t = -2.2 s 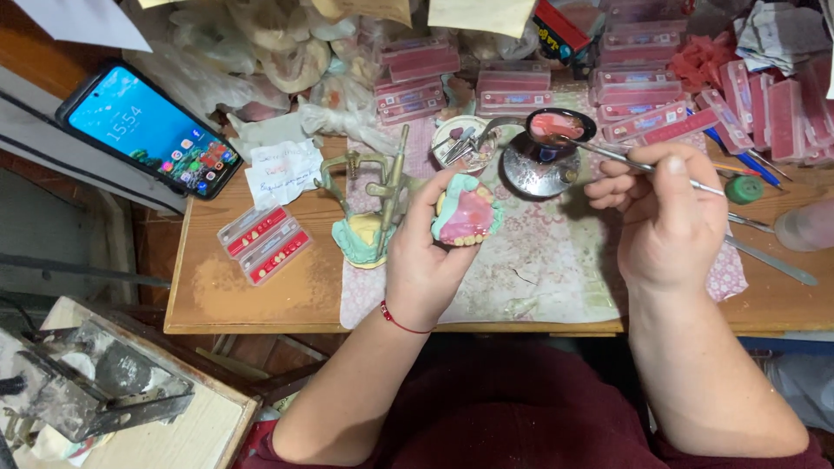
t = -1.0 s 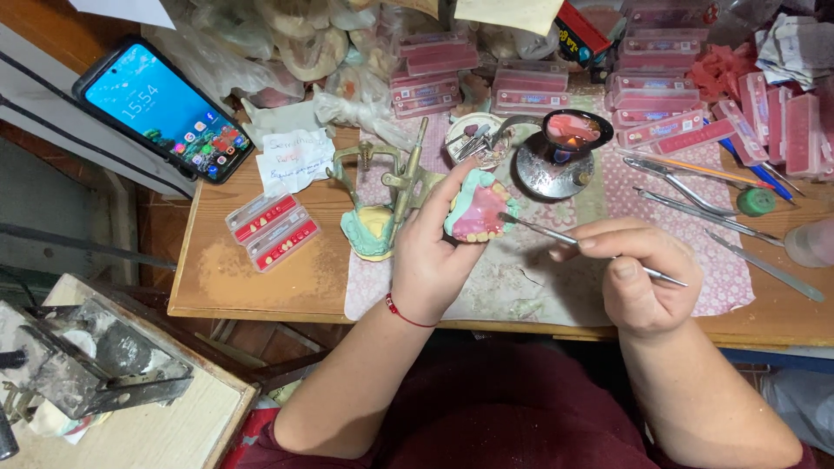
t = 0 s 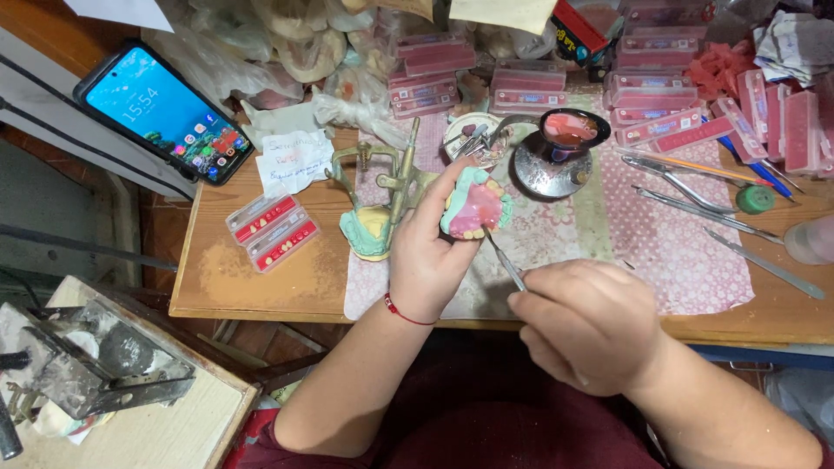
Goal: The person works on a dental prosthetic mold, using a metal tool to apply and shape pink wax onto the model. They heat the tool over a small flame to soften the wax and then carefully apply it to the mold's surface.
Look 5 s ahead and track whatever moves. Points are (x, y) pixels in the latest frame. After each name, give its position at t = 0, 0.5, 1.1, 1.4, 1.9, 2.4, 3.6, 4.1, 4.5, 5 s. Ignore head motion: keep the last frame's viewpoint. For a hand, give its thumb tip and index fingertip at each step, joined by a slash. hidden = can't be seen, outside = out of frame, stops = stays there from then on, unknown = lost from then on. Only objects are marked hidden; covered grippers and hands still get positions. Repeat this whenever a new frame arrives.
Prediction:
metal wax spatula: (524, 289) (657, 242) (668, 173) (602, 236) (588, 264) (545, 301) (590, 239) (683, 170) (703, 147) (648, 183)
right hand: (527, 331)/(515, 301) (675, 222)/(629, 227) (692, 160)/(659, 163) (641, 240)/(601, 237) (612, 273)/(579, 264) (539, 328)/(527, 302) (624, 252)/(587, 237) (698, 162)/(682, 158) (710, 137)/(696, 134) (671, 157)/(646, 158)

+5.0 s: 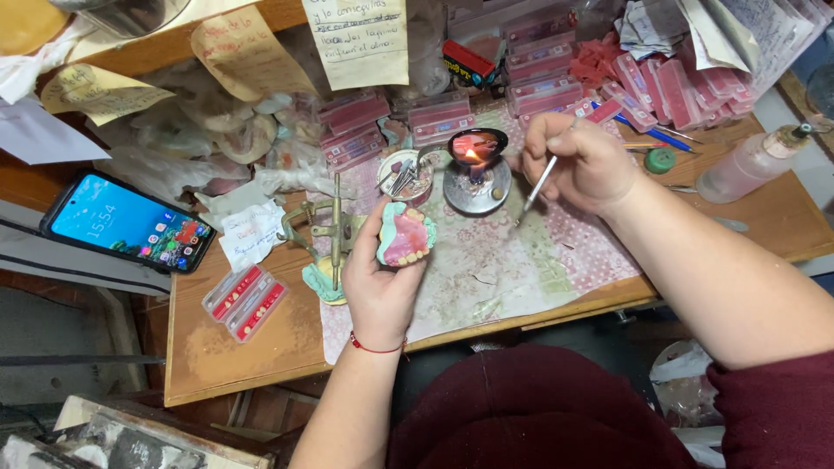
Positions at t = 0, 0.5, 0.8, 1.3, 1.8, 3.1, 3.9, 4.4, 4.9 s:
metal wax spatula: (546, 173) (573, 218) (562, 224) (612, 174) (557, 181) (622, 185) stops
round metal alcohol burner: (476, 186) (486, 200) stops
right hand: (554, 148)/(538, 153) (583, 195)/(566, 199) (570, 203)/(555, 205) (638, 150)/(608, 147) (538, 191)/(536, 191) (650, 170)/(624, 182) (648, 172)/(619, 183) stops

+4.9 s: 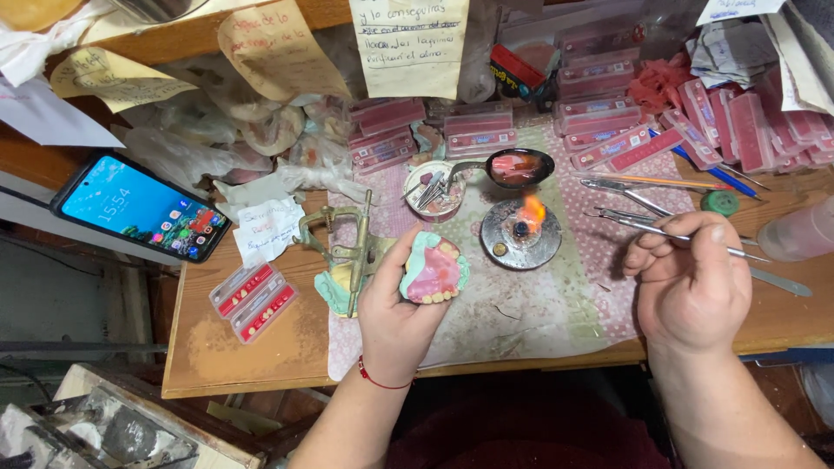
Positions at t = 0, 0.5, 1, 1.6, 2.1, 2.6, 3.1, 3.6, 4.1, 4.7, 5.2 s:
dental model with pink wax and articulator arm: (434, 270) (434, 270) (450, 283) (486, 337) (510, 363) (444, 312) (440, 244) (445, 247) (449, 251) stops
metal wax spatula: (683, 238) (683, 239) (560, 290) (548, 297) (543, 294) (612, 257) (625, 183) (609, 180) (561, 260) (589, 241) (602, 181)
left hand: (451, 281)/(416, 230) (453, 279)/(415, 229) (465, 304)/(430, 239) (475, 344)/(444, 298) (339, 403)/(417, 265) (414, 352)/(435, 265) (419, 280)/(423, 208) (427, 280)/(426, 224) (429, 281)/(437, 227) stops
right hand: (714, 224)/(678, 234) (703, 228)/(679, 235) (494, 369)/(537, 316) (471, 384)/(531, 342) (510, 410)/(542, 350) (572, 285)/(560, 230) (617, 171)/(598, 170) (611, 168)/(590, 169) (569, 264)/(550, 259) (588, 246)/(571, 237) (607, 168)/(589, 171)

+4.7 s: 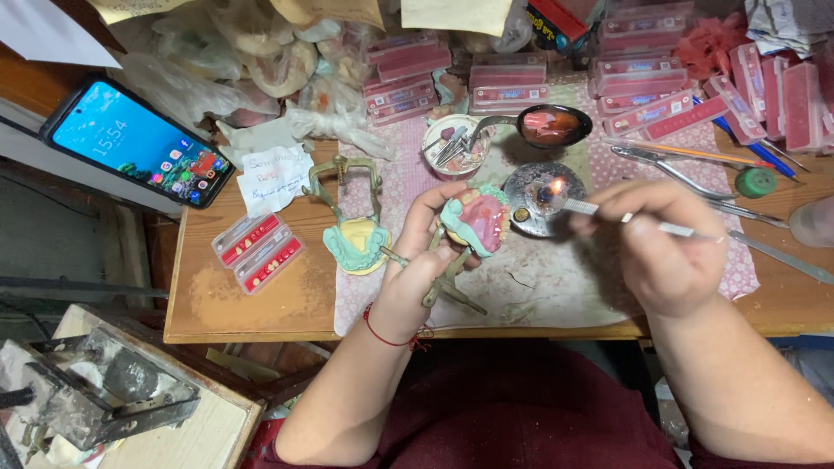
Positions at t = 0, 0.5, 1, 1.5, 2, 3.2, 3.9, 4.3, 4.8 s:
metal wax spatula: (631, 219) (651, 153) (596, 240) (594, 252) (594, 235) (584, 236) (651, 154) (628, 194) (583, 231)
right hand: (631, 224)/(610, 213) (660, 139)/(637, 142) (607, 244)/(582, 238) (606, 254)/(581, 253) (599, 243)/(578, 233) (599, 246)/(575, 235) (656, 140)/(639, 141) (638, 192)/(616, 187) (595, 241)/(574, 231)

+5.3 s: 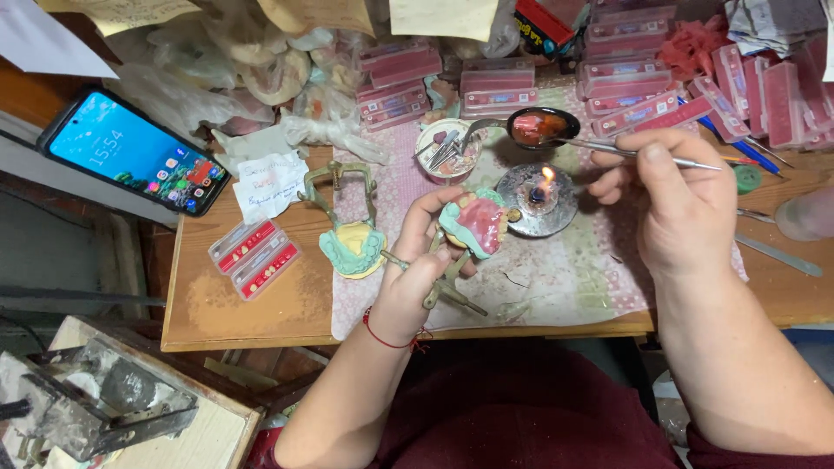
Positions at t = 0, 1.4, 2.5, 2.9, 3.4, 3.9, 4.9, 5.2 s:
metal wax spatula: (639, 156) (590, 234) (564, 230) (576, 231) (589, 227) (623, 193) (584, 220) (582, 231)
right hand: (645, 143)/(628, 143) (597, 239)/(575, 234) (578, 236)/(555, 230) (592, 235)/(569, 231) (599, 229)/(580, 226) (635, 195)/(617, 188) (597, 223)/(577, 218) (597, 238)/(576, 229)

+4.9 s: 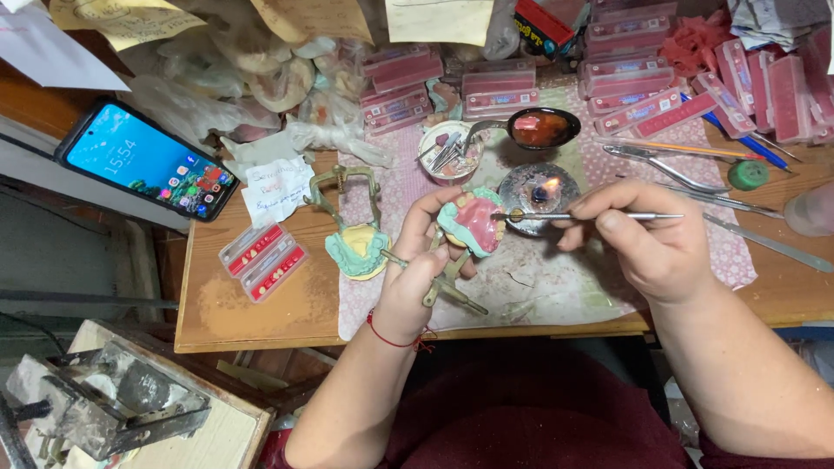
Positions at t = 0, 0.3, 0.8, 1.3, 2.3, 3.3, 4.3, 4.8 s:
dental model with pink wax and articulator arm: (473, 221) (472, 220) (465, 215) (459, 214) (460, 210) (463, 212) (467, 215) (466, 219)
metal wax spatula: (586, 216) (584, 227) (588, 243) (601, 237) (631, 205) (631, 206) (580, 255) (567, 252)
left hand: (448, 251)/(457, 196) (445, 247)/(457, 196) (439, 248)/(449, 190) (429, 252)/(444, 187) (432, 246)/(446, 187) (433, 249)/(450, 188) stops
right hand: (599, 219)/(580, 214) (599, 234)/(578, 226) (600, 251)/(576, 247) (614, 249)/(586, 240) (642, 192)/(614, 196) (638, 192)/(615, 196) (600, 249)/(567, 251) (587, 247)/(555, 250)

